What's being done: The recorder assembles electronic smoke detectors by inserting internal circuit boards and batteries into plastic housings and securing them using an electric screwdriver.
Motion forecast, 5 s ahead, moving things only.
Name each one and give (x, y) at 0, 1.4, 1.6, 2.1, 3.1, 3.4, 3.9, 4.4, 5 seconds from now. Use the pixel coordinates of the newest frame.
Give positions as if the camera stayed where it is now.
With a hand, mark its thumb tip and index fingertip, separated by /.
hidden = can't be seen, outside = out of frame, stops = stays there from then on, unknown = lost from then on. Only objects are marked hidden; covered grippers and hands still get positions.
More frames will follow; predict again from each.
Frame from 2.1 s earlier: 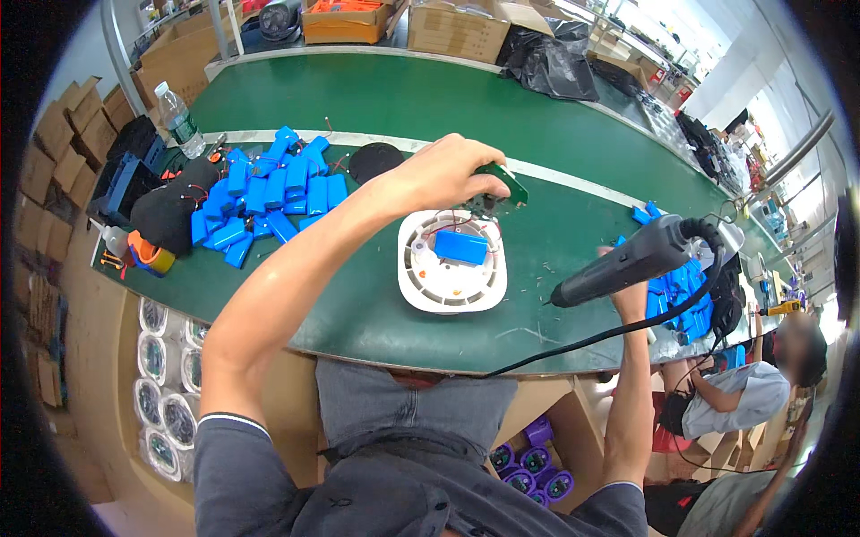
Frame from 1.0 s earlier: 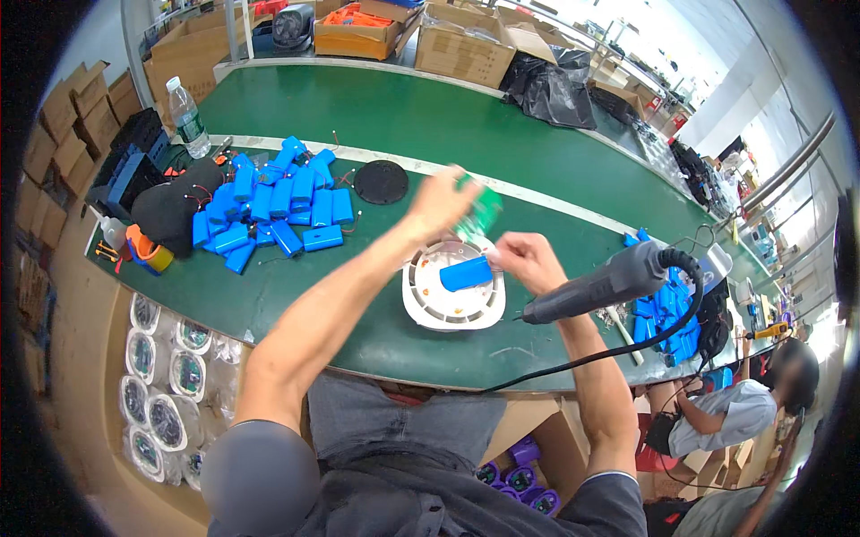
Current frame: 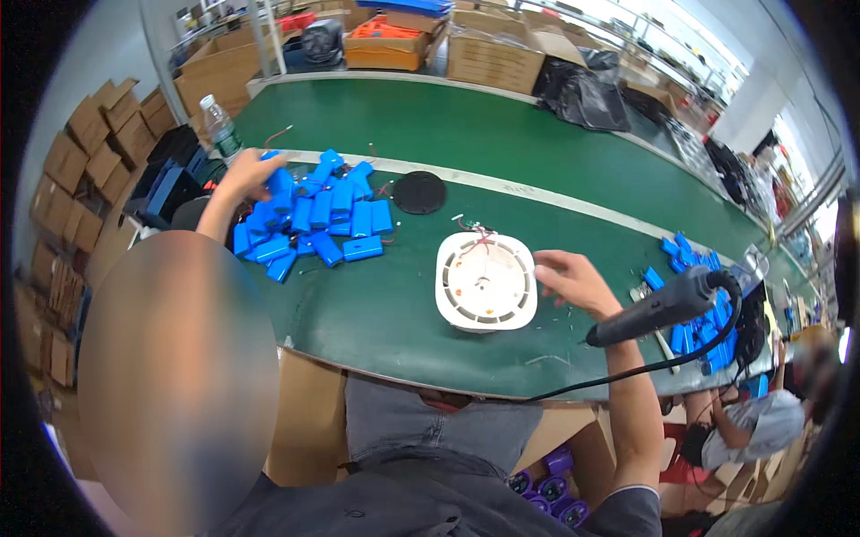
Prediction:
white plastic housing: (485, 281) (569, 141) (594, 151) stops
white plastic housing with display board: (201, 417) (201, 417) (198, 413) (198, 419) (249, 361) (429, 303) (454, 291) (499, 263) (523, 260)
clear plastic bag: (203, 418) (203, 418) (199, 414) (197, 419) (248, 363) (429, 299) (448, 287) (534, 233) (562, 236)
round black cover: (199, 417) (199, 417) (197, 413) (196, 418) hidden hidden (451, 290) (474, 264) (506, 262)
left hand: (284, 160)/(271, 173) (191, 412)/(195, 416) (201, 416)/(197, 416) (227, 420)/(222, 412) (201, 334)/(199, 332) (409, 256)/(406, 247) (462, 360)/(473, 347) (394, 282)/(391, 265) (487, 244)/(490, 234)
right hand: (537, 270)/(536, 260) (583, 138)/(580, 150) (622, 185)/(618, 194) (659, 287)/(657, 278) (641, 332)/(633, 322) (595, 297)/(582, 291) (503, 251)/(503, 256) (587, 169)/(576, 171) (596, 219)/(596, 213)

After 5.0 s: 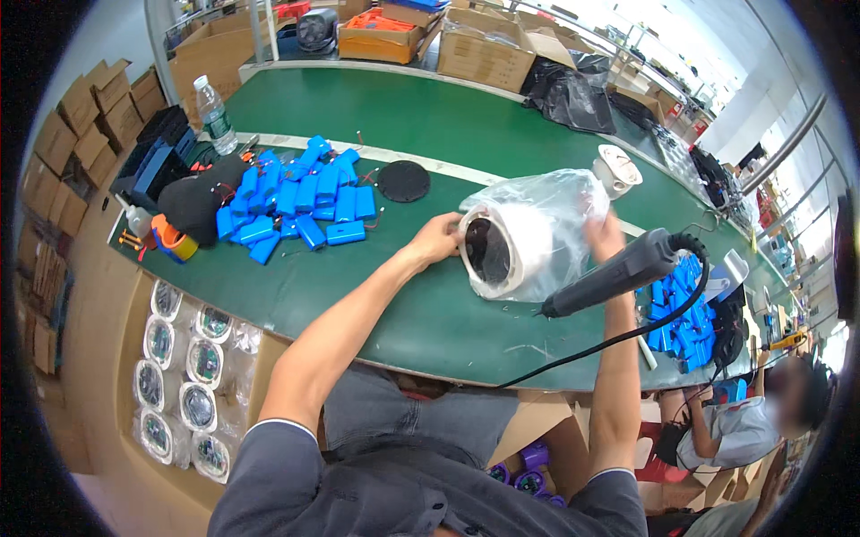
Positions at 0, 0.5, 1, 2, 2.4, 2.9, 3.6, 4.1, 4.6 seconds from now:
white plastic housing with display board: (505, 250) (491, 237) (425, 264) (446, 264) (446, 264) (457, 271) (410, 299) (404, 303) (399, 303)
clear plastic bag: (544, 228) (562, 242) (710, 368) hidden hidden hidden hidden hidden hidden
round black cover: (488, 251) (487, 236) (427, 259) (448, 261) (448, 261) (459, 269) (415, 296) (405, 302) (403, 304)
flat pale pry tool: (646, 349) (646, 349) (646, 349) (618, 309) (621, 286) (623, 249) (475, 358) (465, 354) (463, 356)
left hand: (470, 233)/(473, 224) (444, 240)/(443, 242) (392, 260)/(384, 260) (254, 328)/(249, 325) (218, 382)/(220, 384) (445, 302)/(479, 237) (412, 337)/(441, 272) (412, 350)/(433, 282) (409, 347)/(429, 280)
right hand: (580, 211)/(580, 207) (605, 241)/(596, 237) (568, 304)/(570, 307) (640, 332)/(641, 320) (656, 342)/(660, 327) (651, 286)/(647, 272) (491, 387)/(491, 350) (491, 389)/(482, 351) (483, 386)/(476, 346)

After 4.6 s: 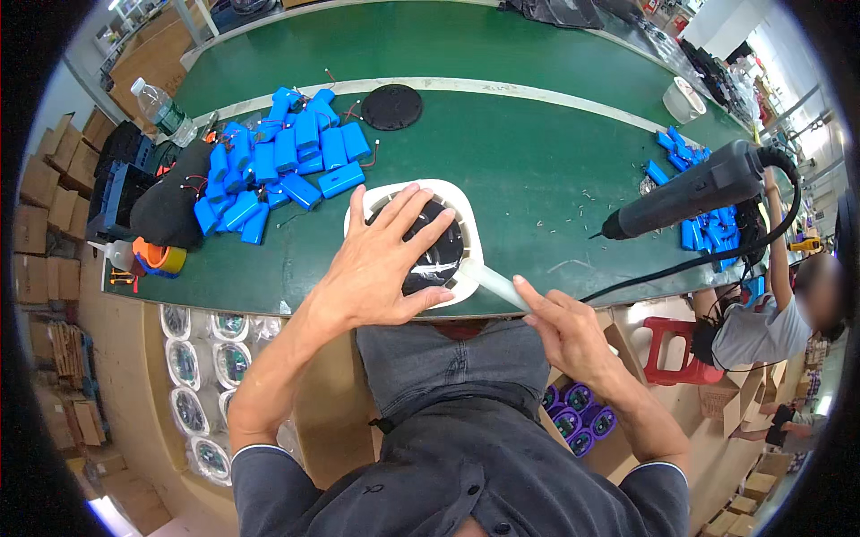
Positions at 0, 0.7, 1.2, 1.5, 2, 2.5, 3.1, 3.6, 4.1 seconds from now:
white plastic housing with display board: (419, 246) (425, 252) (425, 247) (424, 241) (414, 226) (416, 230) (410, 237) stops
round black cover: (425, 247) (422, 254) (427, 245) (427, 240) (418, 223) (413, 228) (410, 234) (409, 249) (409, 246)
flat pale pry tool: (505, 289) (516, 293) (511, 288) (511, 285) (519, 277) (499, 279) (473, 267) (493, 289) (468, 273)
left hand: (444, 294)/(448, 212) (391, 297)/(431, 219) (433, 288)/(441, 207) (436, 289)/(453, 216) (428, 265)/(414, 187) (406, 280)/(435, 202) (429, 271)/(421, 203) (410, 301)/(448, 220) (423, 294)/(448, 224)
right hand: (534, 318)/(518, 275) (554, 317)/(536, 278) (551, 314)/(531, 277) (534, 313)/(519, 275) (554, 303)/(539, 266) (535, 305)/(515, 269) (502, 301)/(489, 259) (543, 319)/(512, 287) (508, 315)/(484, 280)

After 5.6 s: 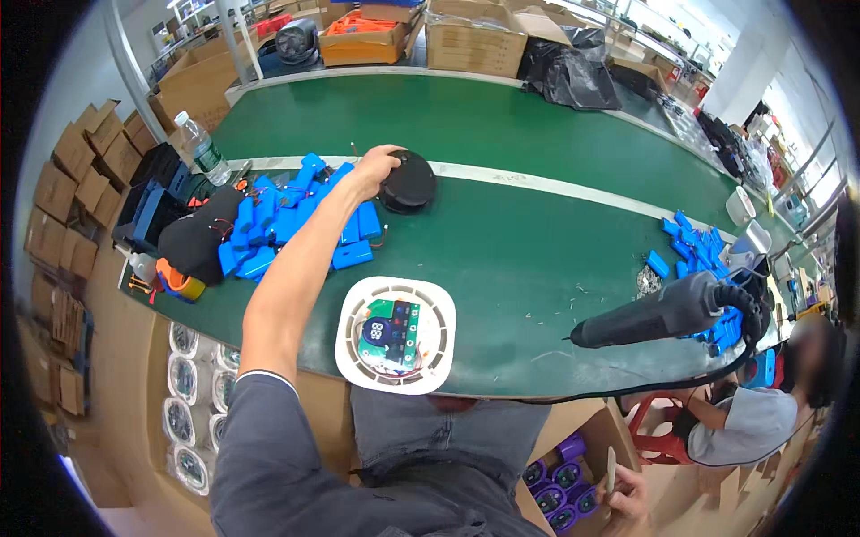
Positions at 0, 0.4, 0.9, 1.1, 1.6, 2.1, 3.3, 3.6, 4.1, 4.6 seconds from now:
white plastic housing with display board: (395, 334) (395, 334) (395, 334) (395, 334) (395, 334) (395, 334) (475, 333) stops
flat pale pry tool: (611, 471) (622, 464) (642, 419) (641, 436) (637, 306) hidden hidden hidden hidden (647, 340)
black electric screwdriver: (650, 313) (650, 313) (650, 313) (650, 313) (650, 313) (650, 313) (673, 300) (666, 303) (674, 307) (541, 218)
left hand: (403, 153)/(415, 147) (395, 166)/(392, 152) (424, 210)/(405, 149) (438, 212)/(412, 154) (381, 208)/(358, 156) (325, 350)/(310, 315) (458, 388)/(434, 276) (457, 384)/(429, 279) (438, 336)/(431, 288) (488, 379)/(482, 333)
right hand: (614, 498)/(604, 469) (625, 481)/(620, 443) (646, 413)/(649, 387) (649, 423)/(653, 399) (644, 338)/(650, 325) (664, 310)/(670, 291) (639, 283)/(648, 270) (634, 288)/(647, 271) (653, 293)/(661, 264) (500, 224)/(511, 203)

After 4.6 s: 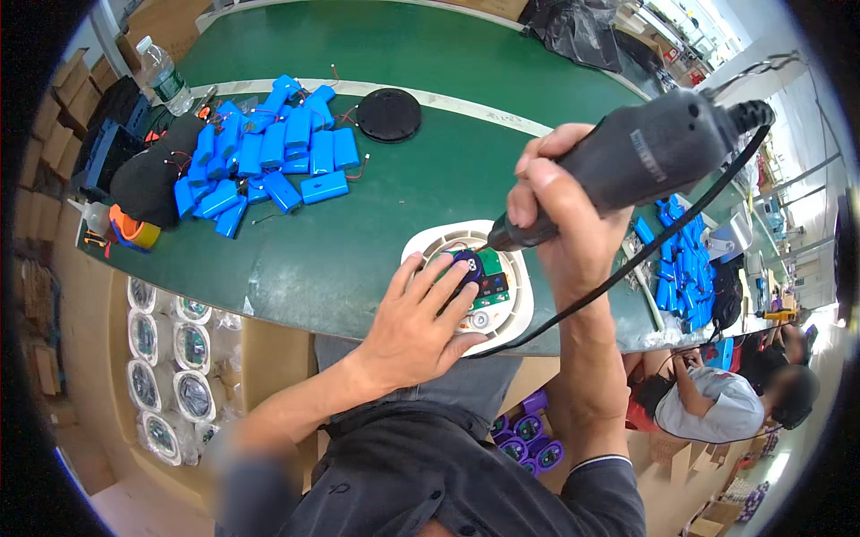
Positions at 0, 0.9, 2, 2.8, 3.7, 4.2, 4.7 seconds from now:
black electric screwdriver: (611, 169) (595, 158) (623, 273) (606, 262) (609, 290) (677, 285) (668, 278)
left hand: (476, 337)/(473, 285) (478, 339)/(474, 285) (466, 240)/(474, 235) (476, 241)/(477, 237) (471, 234)/(476, 233) (464, 240)/(467, 236) (468, 241)/(463, 235)
right hand: (529, 165)/(542, 142) (518, 159)/(531, 147) (533, 290)/(549, 249) (517, 281)/(534, 246) (488, 330)/(504, 291) (646, 287)/(657, 255) (643, 277)/(648, 247)

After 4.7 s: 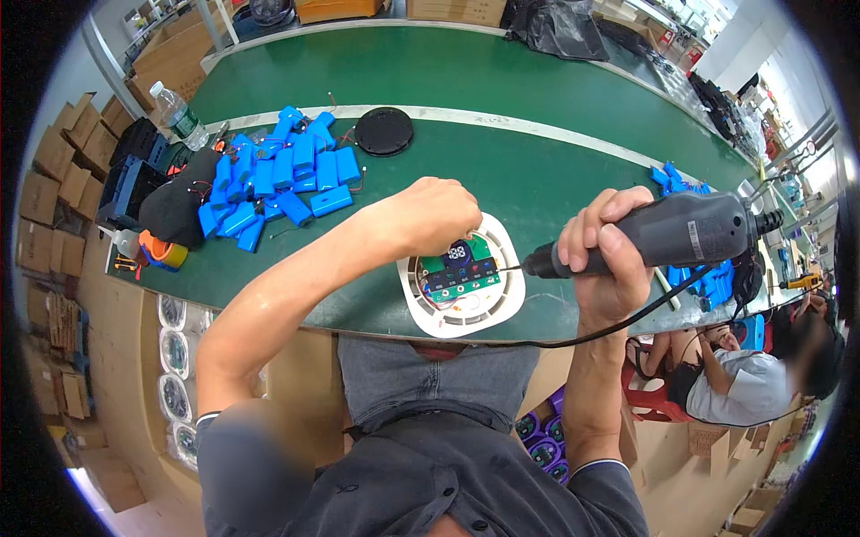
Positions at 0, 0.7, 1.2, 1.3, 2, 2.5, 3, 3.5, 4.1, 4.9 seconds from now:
white plastic housing with display board: (461, 275) (461, 278) (467, 278) (468, 277) (470, 278) (468, 278) (470, 280) (470, 282) (480, 279) (482, 282)
black electric screwdriver: (645, 238) (697, 245) (586, 167) (577, 164) (563, 148) (561, 150) (508, 116) (548, 130) (556, 131) (567, 147)
left hand: (462, 235)/(458, 230) (548, 217)/(534, 211) (458, 301)/(442, 233) (461, 307)/(446, 237) (461, 303)/(446, 237) (461, 300)/(445, 233) (466, 299)/(452, 233) (441, 289)/(448, 259) (461, 304)/(457, 268) (463, 311)/(459, 279)
right hand: (608, 234)/(611, 206) (691, 228)/(695, 200) (518, 171)/(529, 150) (513, 170)/(523, 150) (486, 164)/(497, 149) (478, 175)/(488, 164) (434, 163)/(445, 152) (463, 164)/(478, 141) (468, 172)/(479, 156) (478, 191)/(497, 173)

